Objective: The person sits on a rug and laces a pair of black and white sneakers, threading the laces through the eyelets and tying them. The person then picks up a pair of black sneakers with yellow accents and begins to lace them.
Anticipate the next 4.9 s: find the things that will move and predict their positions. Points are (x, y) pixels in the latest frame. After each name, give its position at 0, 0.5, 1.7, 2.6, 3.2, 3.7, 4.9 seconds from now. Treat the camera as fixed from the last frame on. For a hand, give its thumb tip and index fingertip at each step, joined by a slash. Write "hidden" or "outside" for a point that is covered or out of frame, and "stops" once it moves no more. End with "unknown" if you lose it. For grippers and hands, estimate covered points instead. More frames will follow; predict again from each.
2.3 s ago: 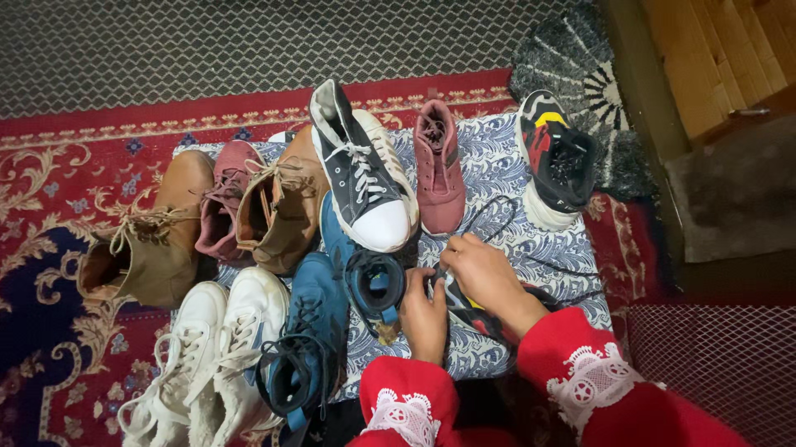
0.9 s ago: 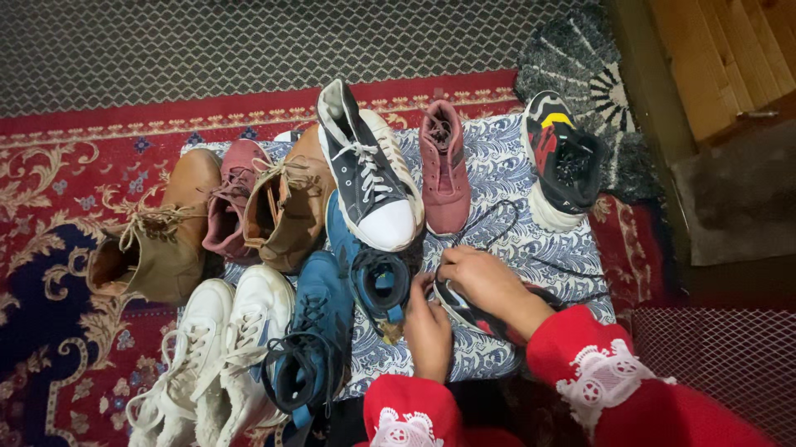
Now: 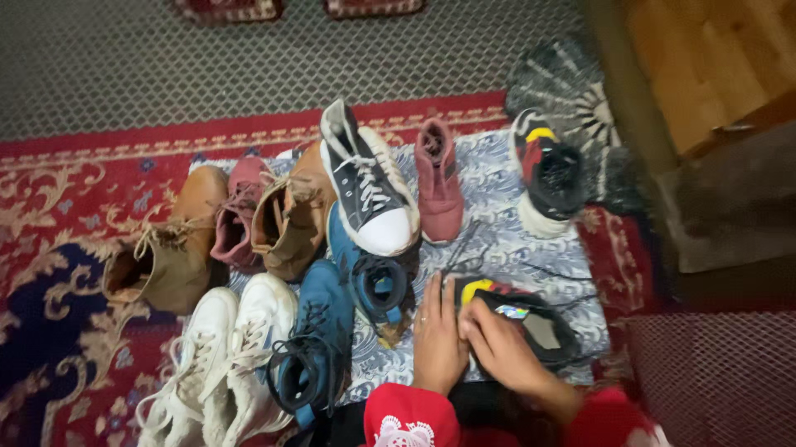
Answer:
black sneaker with yellow and red accents: (516, 318) (502, 327) (494, 277) (499, 270) stops
black shoelace: (473, 255) (537, 274) (567, 312) (527, 310) (529, 309) (529, 299) (573, 245)
left hand: (457, 322)/(440, 278) (452, 335)/(458, 293) (481, 267)/(467, 259) (512, 289)/(506, 279) (513, 289)/(507, 277) (506, 287)/(500, 279) (505, 281)/(501, 273)
right hand: (463, 325)/(465, 321) (702, 384)/(693, 371) (651, 327)/(651, 320) (524, 312)/(528, 309) (524, 312)/(530, 311) (528, 303)/(535, 301) (619, 182)/(624, 176)

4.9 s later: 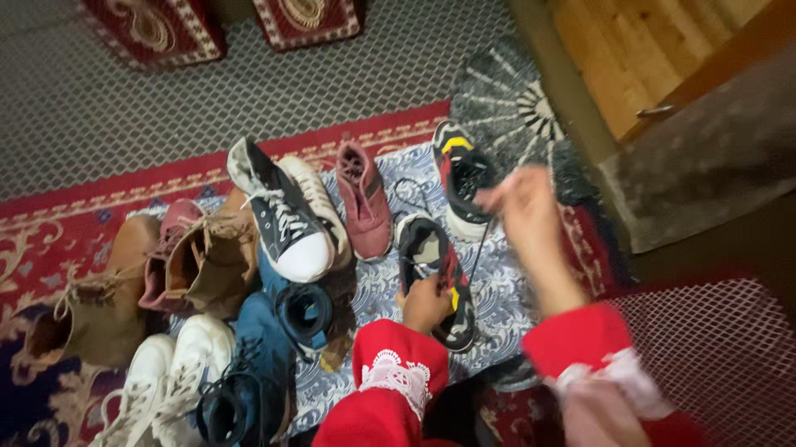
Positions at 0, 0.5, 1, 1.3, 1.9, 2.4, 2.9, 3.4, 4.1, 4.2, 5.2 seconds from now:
black shoelace: (479, 252) (507, 261) (485, 272) (486, 273) (481, 275) (474, 281) (435, 279) (379, 180) (449, 249) (461, 286) (444, 309)
left hand: (447, 290)/(443, 283) (452, 289)/(444, 282) (453, 289)/(445, 289) (444, 291)/(444, 291) (442, 293)/(441, 290) (450, 293)/(447, 287) (409, 258)/(406, 254) (314, 101)/(314, 98) (447, 248)/(448, 237) (430, 260)/(427, 255) (436, 318)/(437, 314)
right hand: (512, 184)/(516, 178) (631, 168)/(650, 154) (495, 283)/(492, 275) (483, 296)/(481, 289) (461, 299)/(464, 294) (456, 299)/(465, 292) (446, 311)/(473, 284) (454, 312)/(476, 285) (466, 254)/(461, 240) (488, 280)/(483, 274) (453, 320)/(455, 314)

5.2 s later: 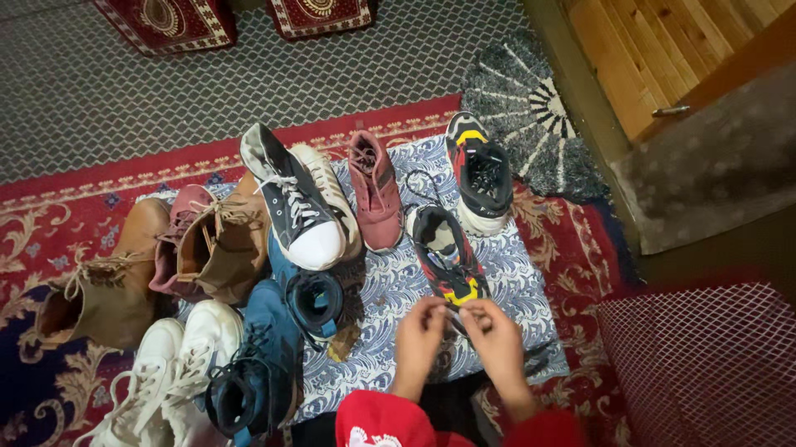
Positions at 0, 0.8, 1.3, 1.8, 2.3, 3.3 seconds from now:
black sneaker with yellow and red accents: (448, 262) (446, 259) (444, 258) (443, 258) (445, 256) (428, 272)
black shoelace: (453, 302) (451, 281) (441, 288) (441, 287) (444, 280) (419, 313)
left hand: (444, 310)/(445, 306) (440, 300)/(440, 283) (430, 295)/(435, 285) (440, 290)/(434, 284) (439, 290)/(437, 281) (383, 295)/(395, 308)
right hand: (462, 313)/(464, 306) (454, 299)/(459, 298) (444, 291)/(452, 285) (446, 292)/(447, 283) (447, 288)/(448, 281) (436, 261)/(438, 253)

